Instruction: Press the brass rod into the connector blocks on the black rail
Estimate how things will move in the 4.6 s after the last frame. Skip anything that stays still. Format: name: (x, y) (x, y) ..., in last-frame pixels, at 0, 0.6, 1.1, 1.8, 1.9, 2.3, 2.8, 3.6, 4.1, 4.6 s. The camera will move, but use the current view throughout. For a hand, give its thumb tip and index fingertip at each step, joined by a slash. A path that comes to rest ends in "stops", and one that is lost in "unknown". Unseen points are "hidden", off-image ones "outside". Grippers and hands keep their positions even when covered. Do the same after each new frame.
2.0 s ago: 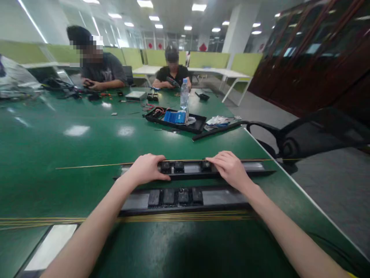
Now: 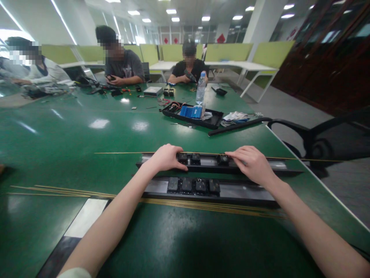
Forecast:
right hand: (234, 157)/(225, 154) (238, 156)/(230, 155) (243, 156)/(238, 156) (248, 157)/(248, 156) (249, 156)/(248, 156) (254, 157)/(252, 157) (257, 157)/(256, 157) (263, 157)/(262, 157) (269, 157)/(269, 158) (275, 158)/(274, 157)

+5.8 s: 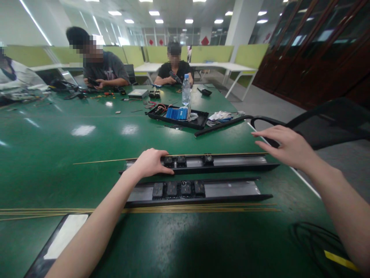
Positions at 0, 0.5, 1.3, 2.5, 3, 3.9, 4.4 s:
right hand: (258, 143)/(252, 135) (231, 148)/(223, 140) (216, 156)/(212, 153) (217, 156)/(210, 155) (217, 156)/(211, 155) (217, 155)/(213, 156) (218, 155)/(215, 156)

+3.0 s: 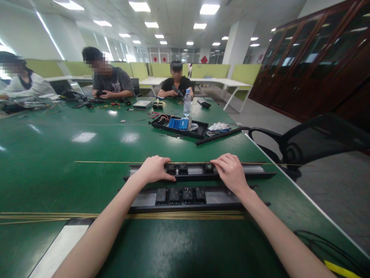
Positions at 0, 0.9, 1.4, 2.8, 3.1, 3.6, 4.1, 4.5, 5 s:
right hand: (217, 164)/(211, 164) (217, 163)/(213, 164) (217, 163)/(215, 164) (236, 163)/(233, 165) (240, 163)/(239, 165) (250, 163)/(249, 164) (256, 164)/(256, 163) (266, 163)/(264, 162) (243, 151)/(239, 145)

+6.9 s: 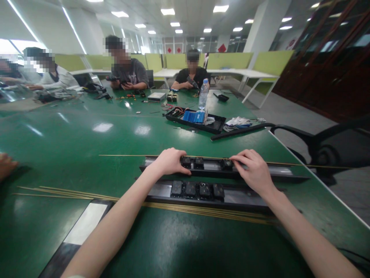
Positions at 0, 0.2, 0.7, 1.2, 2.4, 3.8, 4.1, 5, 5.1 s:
right hand: (235, 161)/(230, 160) (236, 161)/(230, 160) (237, 160)/(233, 160) (240, 160)/(237, 160) (254, 162)/(253, 162) (266, 163)/(265, 163) (268, 163)/(267, 163) (277, 164)/(277, 163) (277, 164)/(278, 163)

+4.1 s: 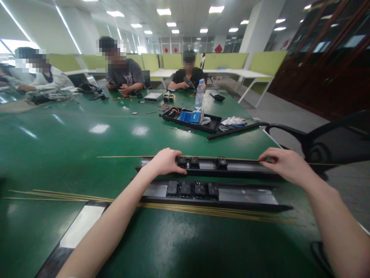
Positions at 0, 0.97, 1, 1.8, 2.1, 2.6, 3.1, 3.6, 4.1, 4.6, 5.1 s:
right hand: (261, 162)/(260, 162) (270, 162)/(270, 162) (270, 162)/(271, 162) (283, 155)/(281, 153) (281, 150)/(278, 147) (273, 145)/(269, 139) (233, 161)/(228, 160) (232, 161)/(223, 158) (232, 161)/(223, 158) (231, 160)/(225, 160) (231, 160)/(228, 161)

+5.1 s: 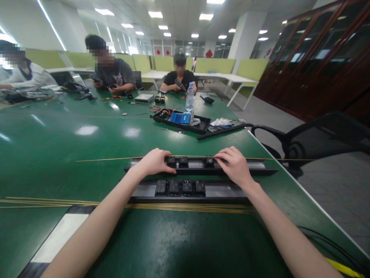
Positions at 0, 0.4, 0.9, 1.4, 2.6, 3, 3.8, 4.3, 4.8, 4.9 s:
right hand: (218, 158)/(215, 159) (219, 158)/(216, 159) (222, 157)/(219, 159) (226, 158)/(222, 158) (234, 158)/(231, 159) (235, 158)/(233, 159) (241, 158)/(239, 159) (243, 159)/(241, 159) (247, 159)/(245, 159) (247, 158)/(245, 159)

